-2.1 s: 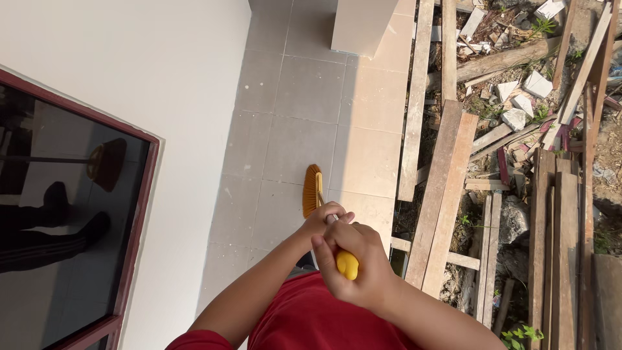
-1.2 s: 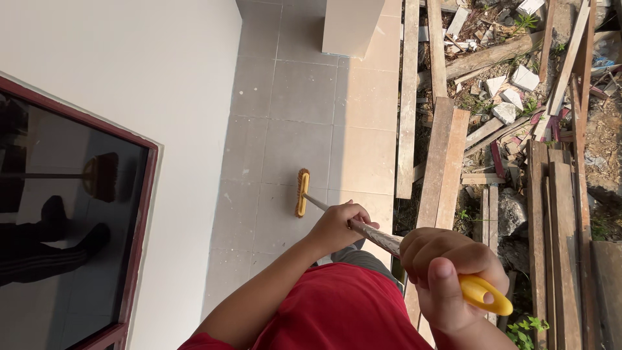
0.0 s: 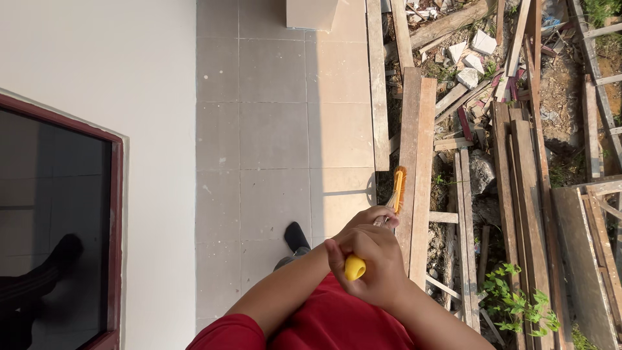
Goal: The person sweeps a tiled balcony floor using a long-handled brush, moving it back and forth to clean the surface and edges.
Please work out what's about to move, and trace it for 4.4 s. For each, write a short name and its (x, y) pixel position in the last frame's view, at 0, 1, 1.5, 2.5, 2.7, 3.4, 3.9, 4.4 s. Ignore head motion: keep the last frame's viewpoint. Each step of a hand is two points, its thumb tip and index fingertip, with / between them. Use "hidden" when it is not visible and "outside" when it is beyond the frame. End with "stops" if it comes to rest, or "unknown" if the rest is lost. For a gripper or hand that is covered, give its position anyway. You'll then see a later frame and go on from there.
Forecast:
long-handled broom with yellow grip and orange bristles: (382, 222) (371, 330) outside outside outside outside outside outside
left hand: (397, 226)/(391, 220) (378, 289)/(367, 291) outside/(417, 344) outside (341, 349)/(333, 348) outside (319, 338)/(307, 346) (429, 338)/(414, 341)
right hand: (327, 243)/(348, 253) outside outside outside outside outside outside outside

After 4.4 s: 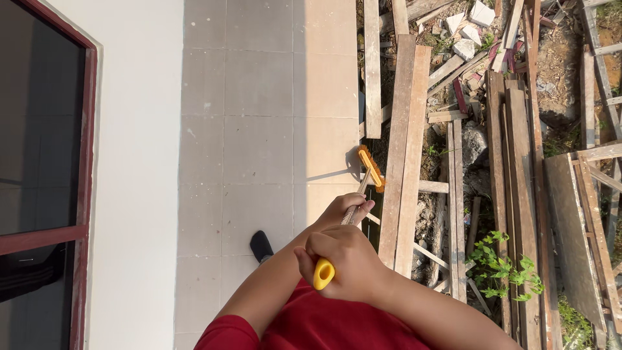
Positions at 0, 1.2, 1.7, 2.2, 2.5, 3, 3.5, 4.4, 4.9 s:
long-handled broom with yellow grip and orange bristles: (350, 215) (313, 172) (401, 176) (310, 189) (347, 188) (362, 179) (244, 148) (332, 135) (321, 122)
left hand: (373, 204)/(360, 212) (333, 164)/(324, 168) (412, 172)/(389, 178) (313, 180)/(298, 197) (364, 179)/(350, 195) (382, 169)/(359, 186) (261, 144)/(239, 156) (357, 148)/(329, 158) (330, 127)/(313, 139)
right hand: (299, 252)/(322, 262) (291, 196)/(305, 202) (427, 214)/(454, 216) (344, 170)/(354, 180) (336, 208)/(357, 216) (363, 218)/(386, 207) (253, 145)/(265, 161) (358, 115)/(372, 140) (324, 120)/(343, 126)

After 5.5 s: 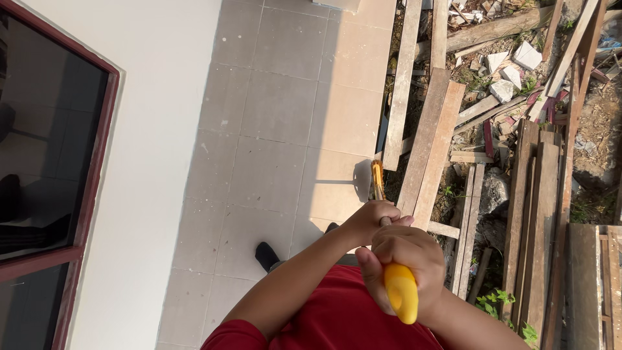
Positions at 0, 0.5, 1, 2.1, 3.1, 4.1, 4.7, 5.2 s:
long-handled broom with yellow grip and orange bristles: (385, 222) (258, 196) (321, 215) (239, 235) (238, 257) (176, 278) (299, 341) (259, 324)
left hand: (410, 220)/(382, 229) (268, 182)/(254, 190) (349, 208)/(337, 215) (259, 221)/(248, 229) (266, 233)/(251, 248) (214, 256)/(194, 268) (333, 305)/(310, 308) (266, 290)/(249, 299)
right hand: (361, 249)/(384, 267) (289, 211)/(294, 224) (297, 232)/(306, 250) (246, 235)/(262, 251) (242, 287)/(263, 298) (166, 312)/(180, 327) outside outside

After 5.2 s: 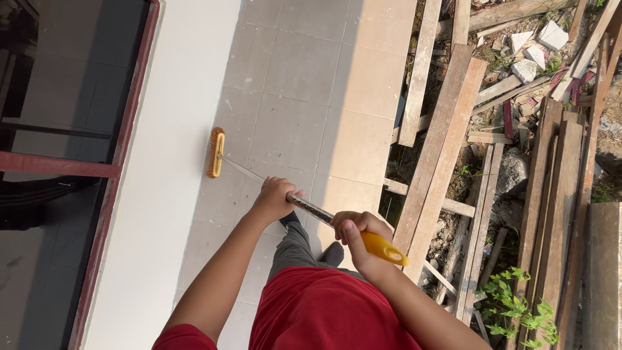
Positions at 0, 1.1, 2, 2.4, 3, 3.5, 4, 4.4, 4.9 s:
long-handled broom with yellow grip and orange bristles: (303, 204) (370, 204) (193, 95) (204, 90) outside outside outside outside outside
left hand: (303, 193)/(287, 201) (388, 205)/(364, 212) (236, 73)/(243, 97) (230, 38)/(236, 64) outside outside outside outside outside
right hand: (347, 221)/(353, 236) (386, 212)/(403, 237) (247, 117)/(261, 84) (268, 95)/(268, 87) (277, 18)/(270, 9) outside outside outside outside

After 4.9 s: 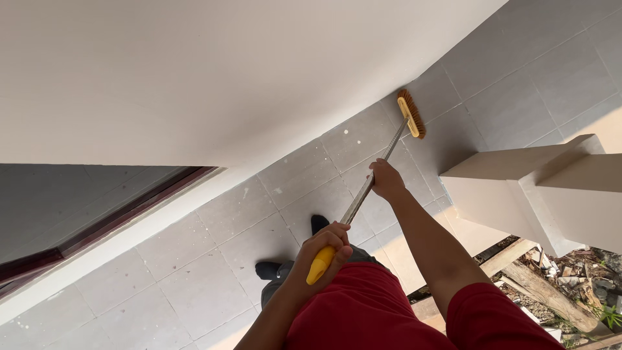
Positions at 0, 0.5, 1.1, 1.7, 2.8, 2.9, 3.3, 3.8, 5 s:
long-handled broom with yellow grip and orange bristles: (363, 192) (273, 262) (219, 303) (216, 347) outside outside outside (255, 315) outside
left hand: (352, 246)/(340, 252) outside outside outside outside outside outside outside outside
right hand: (367, 175)/(371, 166) (282, 241)/(280, 239) (243, 265)/(241, 264) (255, 288)/(250, 287) (217, 322)/(216, 321) (187, 341)/(183, 339) outside (295, 265)/(289, 259) outside

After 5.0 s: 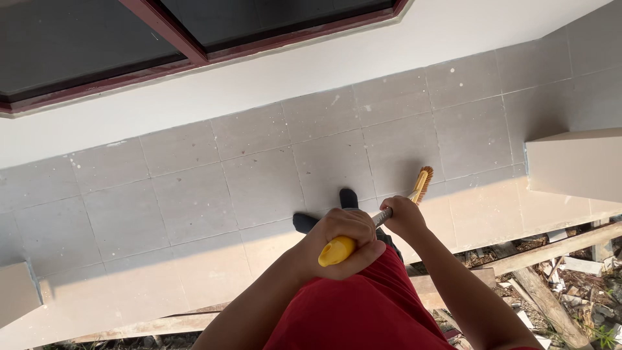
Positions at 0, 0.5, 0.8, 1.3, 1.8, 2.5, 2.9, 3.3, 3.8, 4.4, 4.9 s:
long-handled broom with yellow grip and orange bristles: (383, 216) (293, 203) (303, 206) (249, 187) (230, 207) (77, 271) (175, 258) (44, 277) (131, 221) outside (16, 221)
left hand: (380, 248)/(349, 255) (323, 295)/(275, 302) (286, 282)/(248, 300) (254, 235)/(224, 267) (148, 268)/(129, 296) outside (85, 325)/(51, 343) outside (29, 282)/(7, 305) outside outside
right hand: (383, 214)/(383, 210) (292, 188)/(287, 184) (314, 187)/(310, 183) (265, 174)/(258, 174) (267, 185)/(265, 185) (147, 233)/(142, 230) (223, 232)/(223, 231) (120, 240)/(115, 236) (190, 193)/(186, 191) (90, 213)/(88, 211) (101, 199)/(96, 198)

